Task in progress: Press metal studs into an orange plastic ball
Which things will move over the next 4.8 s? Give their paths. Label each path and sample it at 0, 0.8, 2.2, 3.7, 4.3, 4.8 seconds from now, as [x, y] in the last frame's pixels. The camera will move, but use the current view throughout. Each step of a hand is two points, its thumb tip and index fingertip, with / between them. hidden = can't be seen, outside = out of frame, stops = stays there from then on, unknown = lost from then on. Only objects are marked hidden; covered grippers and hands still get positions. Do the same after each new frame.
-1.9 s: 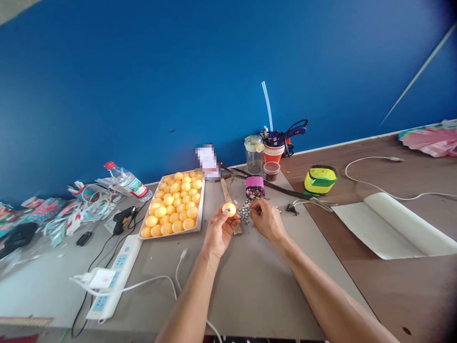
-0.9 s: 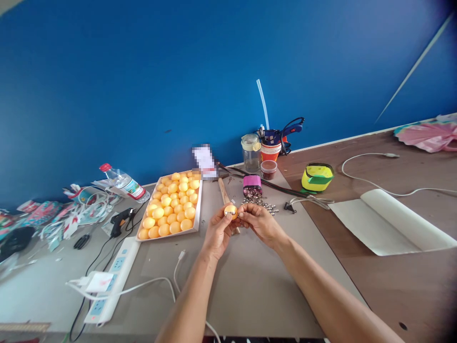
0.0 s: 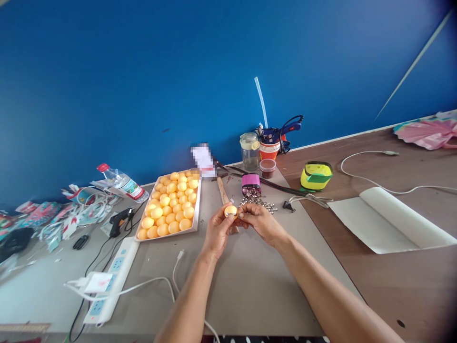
left hand: [235, 215]/[233, 204] [238, 218]/[234, 206] [225, 211]/[229, 205] stops
right hand: [238, 216]/[240, 218] [238, 216]/[243, 215] [246, 213]/[244, 215] [248, 205]/[247, 205] [250, 205]/[246, 202] [248, 200]/[250, 203]

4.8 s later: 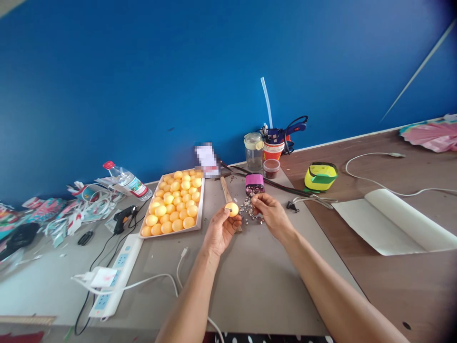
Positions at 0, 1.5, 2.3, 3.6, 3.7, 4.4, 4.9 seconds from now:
small metal stud: [251, 199] [247, 202] [240, 211] stops
right hand: [252, 199]/[254, 203] [252, 202]/[252, 201] [242, 212]/[244, 210] stops

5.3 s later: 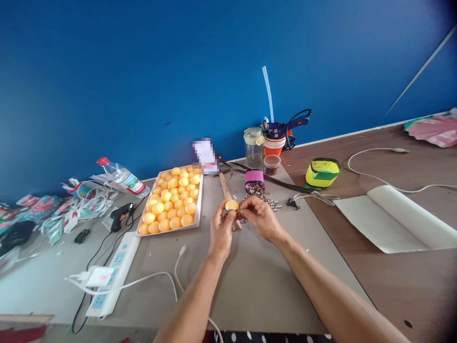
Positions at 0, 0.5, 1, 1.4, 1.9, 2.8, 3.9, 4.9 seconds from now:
orange plastic ball: [231, 206] [237, 209] [225, 203] [224, 203] [223, 204] [221, 204] [230, 206] [224, 204]
left hand: [234, 210]/[230, 200] [240, 214]/[237, 202] [223, 206]/[226, 201] [225, 207]/[220, 195] [227, 206]/[220, 197] [223, 204]/[218, 197] [233, 209]/[229, 199] [224, 204]/[222, 197]
right hand: [241, 212]/[244, 210] [240, 207]/[244, 206] [244, 205]/[244, 204] [252, 209]/[243, 209] [252, 202]/[246, 200] [252, 204]/[245, 196] [249, 199]/[249, 202] [247, 211]/[239, 197]

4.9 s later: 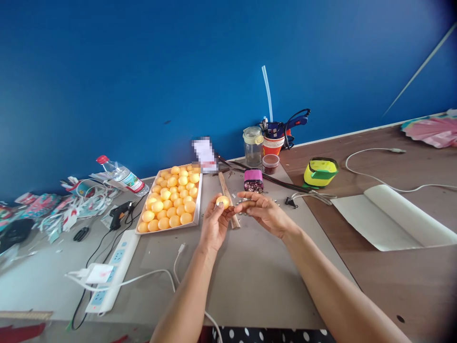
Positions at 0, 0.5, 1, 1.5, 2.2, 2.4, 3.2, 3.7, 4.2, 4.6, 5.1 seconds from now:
orange plastic ball: [223, 202] [220, 201] [221, 201] [225, 202] [232, 205] [232, 205] [234, 205] stops
left hand: [224, 203]/[221, 195] [221, 202]/[218, 195] [223, 202]/[219, 195] [227, 204]/[223, 196] [233, 208]/[230, 197] [234, 208]/[232, 198] [237, 210]/[234, 200] [237, 210]/[235, 199] [237, 211]/[235, 199] [238, 211]/[235, 199] [240, 212]/[235, 200]
right hand: [246, 210]/[238, 195] [253, 221]/[235, 200] [242, 217]/[240, 220] [248, 205]/[245, 205] [247, 202]/[245, 198] [246, 204]/[246, 202] [241, 208]/[243, 208] [242, 208]/[244, 210] stops

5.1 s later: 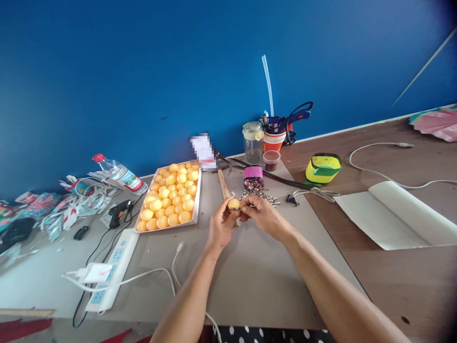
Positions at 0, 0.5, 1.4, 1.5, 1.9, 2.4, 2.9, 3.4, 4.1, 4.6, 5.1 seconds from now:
orange plastic ball: [234, 205] [236, 206] [230, 203] [229, 203] [230, 202] [230, 203] [230, 206] [230, 208] [233, 217] [233, 219] [232, 222]
left hand: [239, 211]/[234, 198] [241, 212]/[236, 199] [227, 203]/[231, 198] [228, 204]/[231, 197] [232, 207]/[230, 196] [234, 208]/[230, 198] [233, 209]/[231, 200] [229, 207]/[232, 204] [233, 207]/[236, 206] [239, 211]/[236, 214] [237, 215]/[239, 214]
right hand: [242, 210]/[241, 211] [240, 209]/[245, 207] [253, 205]/[250, 208] [251, 203]/[249, 207] [255, 205]/[250, 205] [253, 202]/[252, 203] [250, 208]/[250, 210] [248, 211]/[247, 213] [246, 210]/[243, 213] [243, 212]/[239, 217] [240, 213]/[230, 214]

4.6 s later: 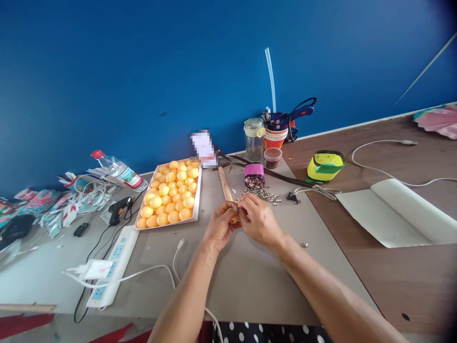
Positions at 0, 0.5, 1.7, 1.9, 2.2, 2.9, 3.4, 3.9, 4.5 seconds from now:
orange plastic ball: [234, 216] [233, 219] [231, 203] stops
left hand: [240, 208]/[237, 211] [238, 212]/[240, 211] [228, 204]/[231, 197] stops
right hand: [244, 210]/[239, 214] [241, 211]/[230, 211] [242, 205]/[244, 204] [241, 206]/[245, 205] [240, 207]/[243, 206] [239, 206]/[236, 209] [237, 205]/[237, 208] [238, 205]/[239, 207] [243, 203]/[243, 206]

